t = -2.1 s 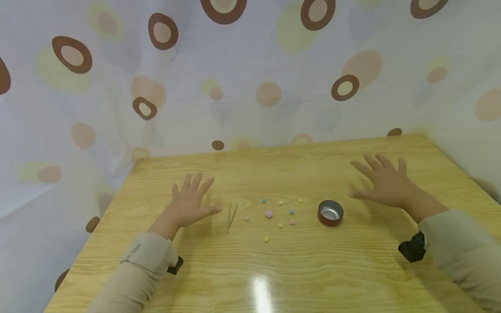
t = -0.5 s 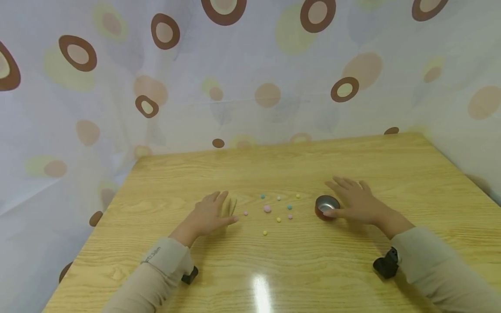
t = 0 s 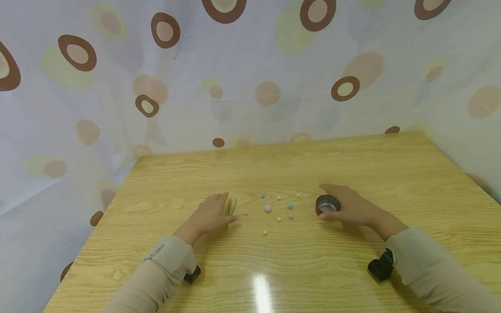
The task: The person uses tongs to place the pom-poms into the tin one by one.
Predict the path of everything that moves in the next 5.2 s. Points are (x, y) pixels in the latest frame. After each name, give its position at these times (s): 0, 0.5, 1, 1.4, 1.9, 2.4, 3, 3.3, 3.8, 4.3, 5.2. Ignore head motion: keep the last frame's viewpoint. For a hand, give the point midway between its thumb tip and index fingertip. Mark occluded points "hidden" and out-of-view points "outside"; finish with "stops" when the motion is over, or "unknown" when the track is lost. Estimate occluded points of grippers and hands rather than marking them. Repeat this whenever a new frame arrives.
left hand: (239, 202) (240, 202) (240, 204) (240, 204) (240, 204) (238, 201) (235, 205) (235, 203) (239, 205) (239, 208) (243, 214)

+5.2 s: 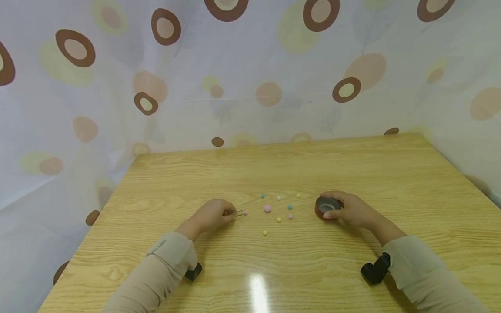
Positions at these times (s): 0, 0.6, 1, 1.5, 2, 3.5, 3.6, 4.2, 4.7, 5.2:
thin metal tongs: (238, 213) (238, 214) (239, 213) (239, 213) (239, 214) (265, 205) (268, 204) (285, 203) (294, 204) (303, 202)
small pink pom-pom: (246, 213) (246, 213) (247, 212) (246, 213) (246, 213) (273, 204) (278, 204) (295, 203) (304, 203) (312, 201)
left hand: (242, 214) (243, 215) (244, 215) (244, 215) (244, 214) (271, 206) (274, 207) (289, 204) (296, 204) (305, 202)

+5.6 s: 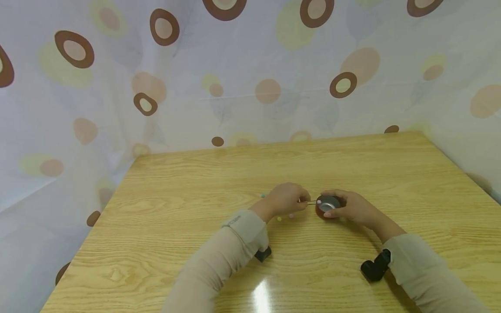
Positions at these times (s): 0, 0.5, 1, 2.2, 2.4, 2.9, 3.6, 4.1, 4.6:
thin metal tongs: (309, 203) (315, 202) (316, 201) (308, 198) (302, 198) (289, 196) (271, 193) (265, 194) (259, 196)
left hand: (312, 202) (316, 202) (317, 201) (309, 197) (304, 197) (291, 195) (275, 192) (269, 193) (263, 195)

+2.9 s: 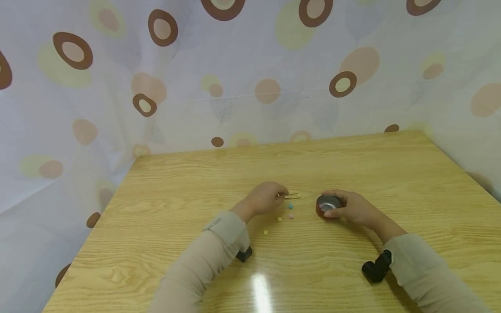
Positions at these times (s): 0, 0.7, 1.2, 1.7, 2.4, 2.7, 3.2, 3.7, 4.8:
thin metal tongs: (289, 197) (271, 193) (264, 194) (259, 196) stops
left hand: (291, 195) (274, 192) (269, 193) (263, 195) stops

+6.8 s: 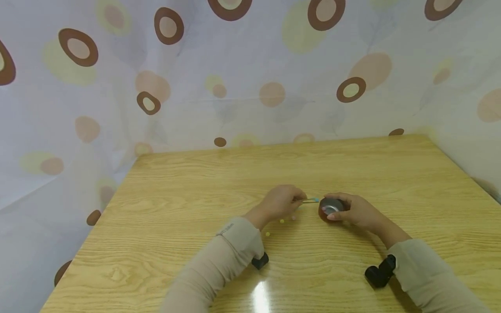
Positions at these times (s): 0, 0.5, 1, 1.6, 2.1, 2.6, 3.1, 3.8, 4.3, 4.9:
thin metal tongs: (307, 201) (314, 204) (316, 205) (312, 204) (300, 204) (290, 202) (281, 201) (269, 204) (265, 206) (262, 209)
small blue pom-pom: (316, 200) (323, 203) (325, 204) hidden hidden hidden hidden hidden hidden hidden
left hand: (308, 200) (314, 201) (316, 202) (312, 202) (302, 201) (292, 200) (284, 201) (274, 204) (269, 205) (265, 207)

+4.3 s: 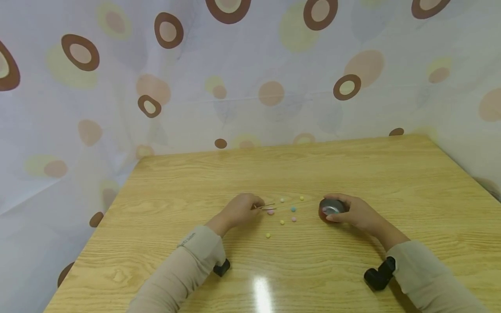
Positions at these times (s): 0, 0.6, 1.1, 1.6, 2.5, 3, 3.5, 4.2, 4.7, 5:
thin metal tongs: (265, 207) (262, 209) (262, 210) (262, 211) (261, 210) (267, 207) (278, 204) (295, 201) (307, 198) (312, 201)
large pink pom-pom: (270, 211) (270, 211) (270, 211) (270, 211) (270, 210) (275, 206) (287, 203) (304, 200) (315, 198) (321, 200)
left hand: (269, 206) (265, 208) (265, 209) (265, 210) (265, 208) (270, 205) (281, 202) (298, 199) (308, 198) (312, 199)

